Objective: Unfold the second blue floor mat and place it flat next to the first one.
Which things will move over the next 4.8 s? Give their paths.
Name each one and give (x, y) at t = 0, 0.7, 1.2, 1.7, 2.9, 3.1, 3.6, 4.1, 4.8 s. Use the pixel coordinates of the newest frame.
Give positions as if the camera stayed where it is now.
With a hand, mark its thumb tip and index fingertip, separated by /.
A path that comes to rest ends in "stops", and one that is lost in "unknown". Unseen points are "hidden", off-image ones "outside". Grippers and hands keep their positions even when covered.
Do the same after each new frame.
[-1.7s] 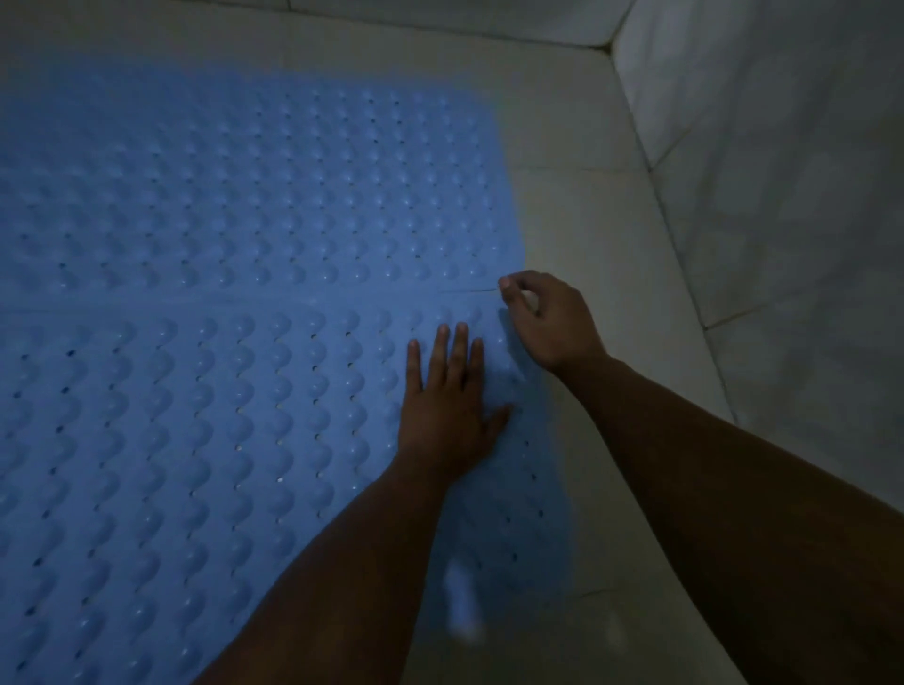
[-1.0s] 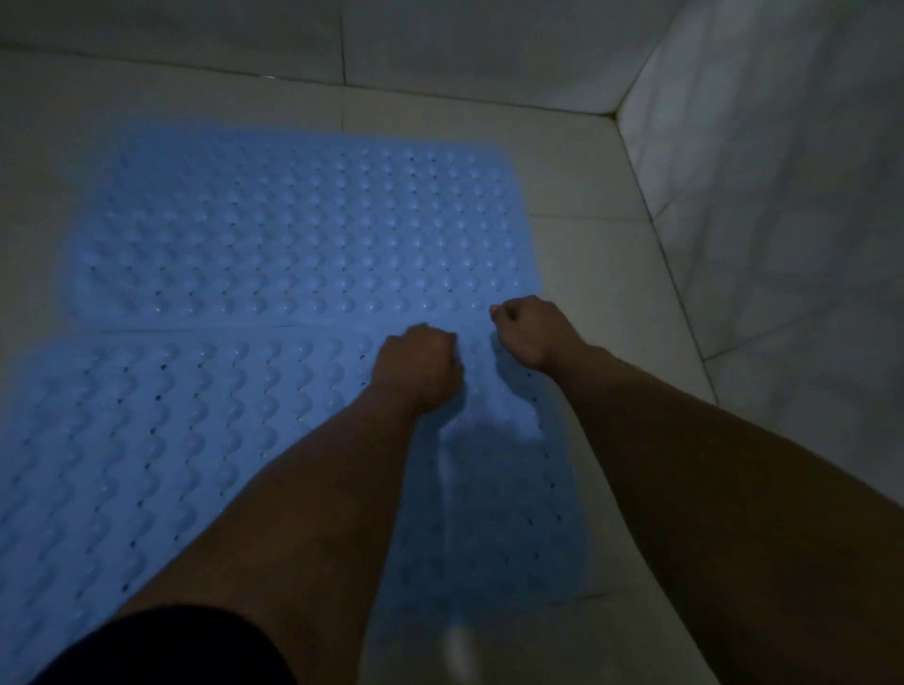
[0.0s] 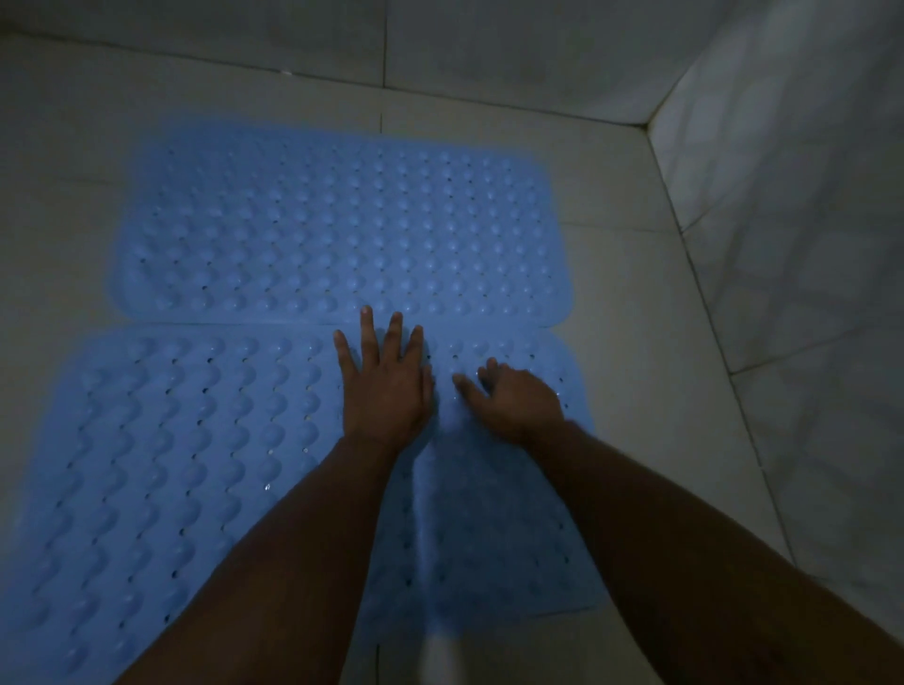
left hand: (425, 368)/(412, 332) (496, 429)/(467, 371) (399, 358)/(389, 343) (339, 386)/(329, 359) (410, 424)/(374, 372) (412, 426)/(373, 374) (236, 393)/(231, 359) (203, 397)/(197, 365) (301, 417)/(275, 367)
right hand: (457, 381)/(479, 380) (511, 316)/(509, 319) (446, 345)/(447, 348) (348, 433)/(392, 379) (413, 332)/(422, 295) (414, 346)/(418, 325) (279, 405)/(303, 357) (243, 440)/(295, 379) (273, 338)/(294, 316)

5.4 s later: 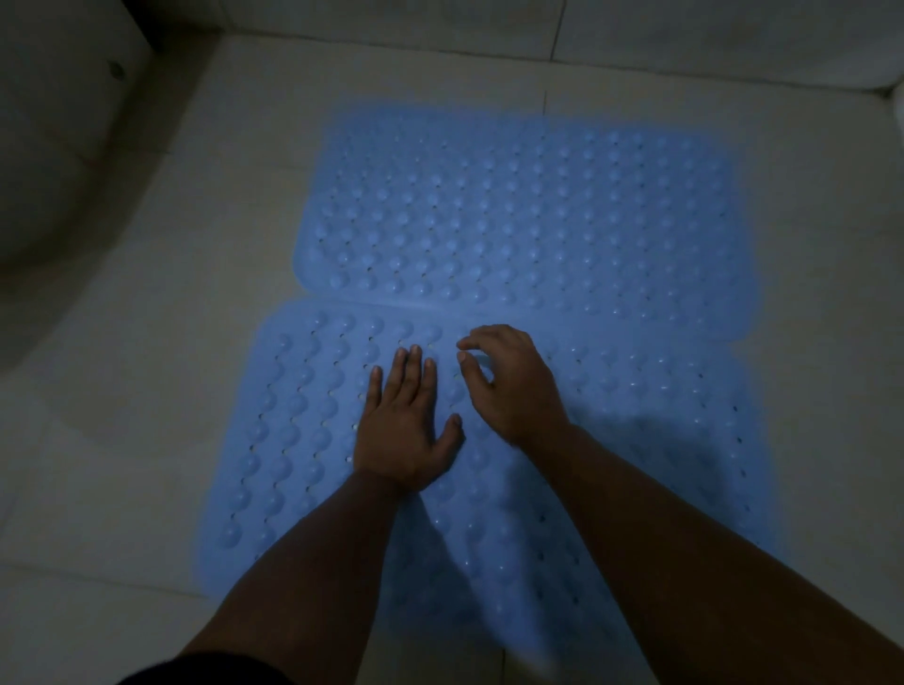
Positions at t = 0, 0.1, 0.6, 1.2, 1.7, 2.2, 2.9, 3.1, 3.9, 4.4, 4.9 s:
left hand: (455, 415)/(427, 361) (450, 404)/(432, 359) (317, 378)/(315, 340) (296, 376)/(296, 345) (338, 370)/(331, 343) (399, 407)/(363, 351) (263, 369)/(270, 339) (225, 386)/(228, 356) (247, 362)/(239, 326) (325, 392)/(280, 339) (272, 333)/(261, 334)
right hand: (467, 353)/(462, 346) (474, 336)/(474, 338) (351, 385)/(371, 346) (319, 413)/(368, 354) (373, 323)/(380, 325) (421, 311)/(413, 301) (300, 354)/(314, 338) (255, 398)/(305, 343) (280, 308)/(307, 329) (343, 308)/(345, 312) (344, 353)/(348, 359)

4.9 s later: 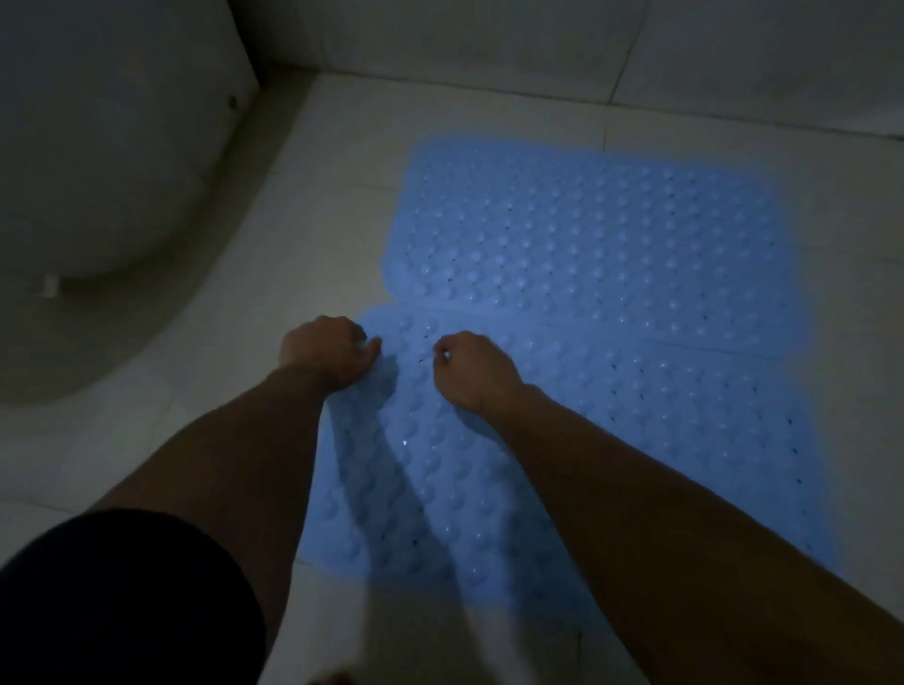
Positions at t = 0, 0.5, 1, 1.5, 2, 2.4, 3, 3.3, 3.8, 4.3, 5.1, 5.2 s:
left hand: (377, 333)/(360, 335) (354, 375)/(344, 353) (352, 358)/(343, 336) (535, 443)/(504, 387) (539, 443)/(504, 388) (496, 413)/(486, 389) (481, 397)/(472, 362) (493, 396)/(481, 363) (652, 478)/(621, 419) (657, 471)/(624, 415) (621, 423)/(611, 381) (618, 414)/(607, 375)
right hand: (442, 353)/(440, 360) (369, 421)/(408, 371) (392, 388)/(404, 378) (563, 341)/(546, 335) (569, 369)/(559, 367) (526, 438)/(539, 399) (498, 445)/(539, 395) (545, 386)/(552, 369) (685, 381)/(677, 374) (706, 391)/(693, 395) (634, 468)/(671, 423) (636, 466)/(672, 422)

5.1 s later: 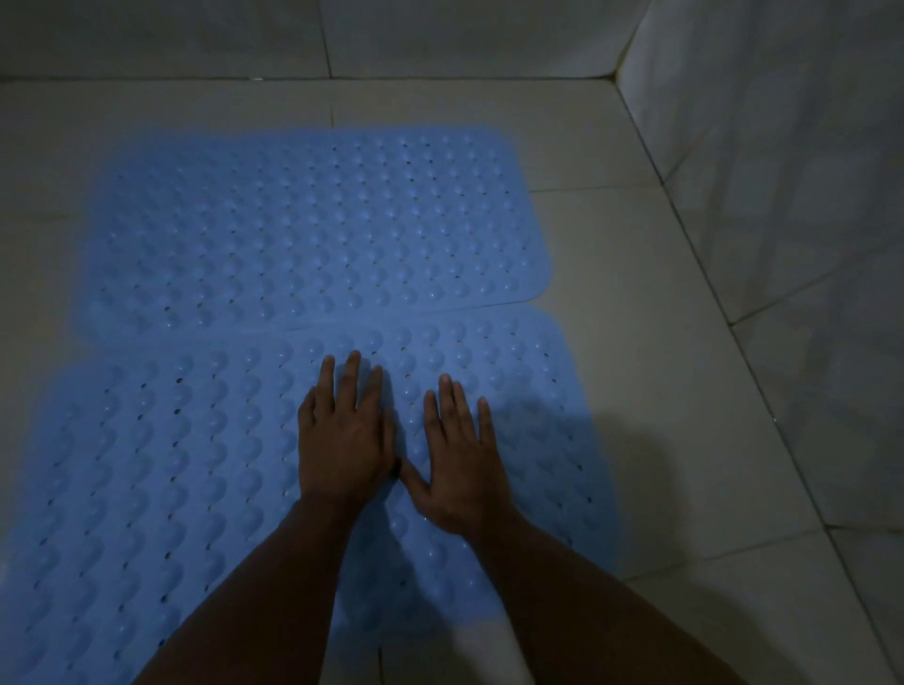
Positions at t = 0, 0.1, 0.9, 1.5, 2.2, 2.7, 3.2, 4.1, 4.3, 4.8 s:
left hand: (382, 413)/(367, 371) (377, 404)/(362, 366) (513, 428)/(494, 387) (534, 410)/(504, 389) (494, 395)/(480, 370) (494, 420)/(483, 390) (551, 466)/(515, 408) (365, 447)/(354, 415) (352, 449)/(344, 416) (334, 443)/(327, 412)
right hand: (403, 455)/(436, 394) (404, 452)/(436, 393) (526, 333)/(517, 326) (558, 354)/(551, 358) (505, 443)/(533, 391) (536, 377)/(534, 376) (551, 365)/(546, 367) (392, 489)/(415, 426) (373, 499)/(407, 434) (364, 495)/(403, 427)

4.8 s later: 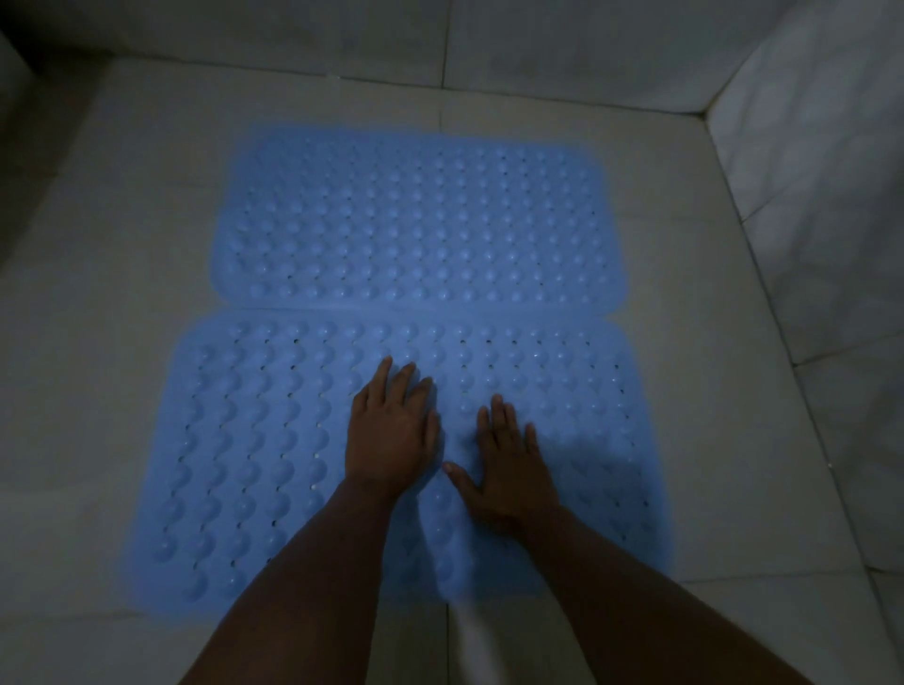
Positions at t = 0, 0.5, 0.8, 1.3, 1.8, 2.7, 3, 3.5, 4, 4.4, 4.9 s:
left hand: (430, 413)/(421, 386) (500, 449)/(484, 400) (506, 452)/(483, 399) (421, 393)/(424, 381) (340, 413)/(338, 382) (417, 454)/(387, 398) (422, 456)/(386, 395) (372, 447)/(366, 419) (224, 433)/(209, 396) (220, 426)/(204, 391) (311, 446)/(282, 394)
right hand: (451, 463)/(485, 410) (503, 352)/(504, 347) (498, 363)/(495, 359) (451, 358)/(455, 354) (359, 462)/(393, 403) (412, 359)/(411, 355) (419, 357)/(415, 357) (392, 389)/(392, 392) (262, 462)/(303, 399) (242, 476)/(297, 401) (281, 355)/(305, 360)

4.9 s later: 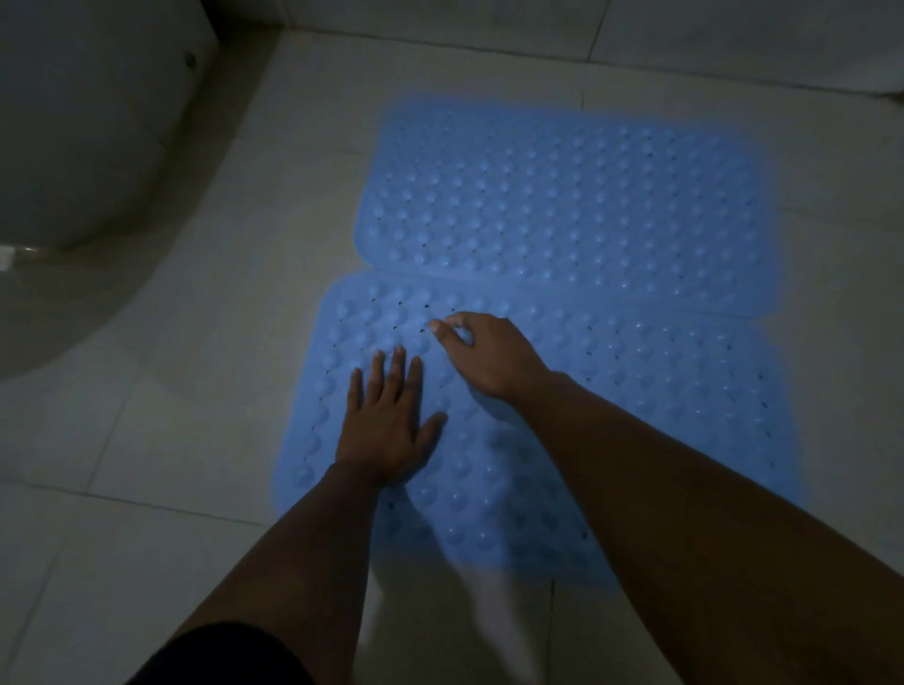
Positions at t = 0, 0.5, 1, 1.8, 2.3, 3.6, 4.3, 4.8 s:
left hand: (437, 410)/(413, 358) (451, 423)/(413, 360) (337, 366)/(339, 346) (274, 388)/(268, 361) (366, 427)/(334, 378) (321, 409)/(319, 385) (316, 401)/(309, 377) (518, 459)/(498, 399)
right hand: (432, 321)/(442, 329) (444, 323)/(449, 332) (395, 334)/(399, 343) (295, 434)/(331, 361) (380, 336)/(370, 326) (358, 449)/(384, 402) (374, 413)/(373, 398) (529, 363)/(518, 354)

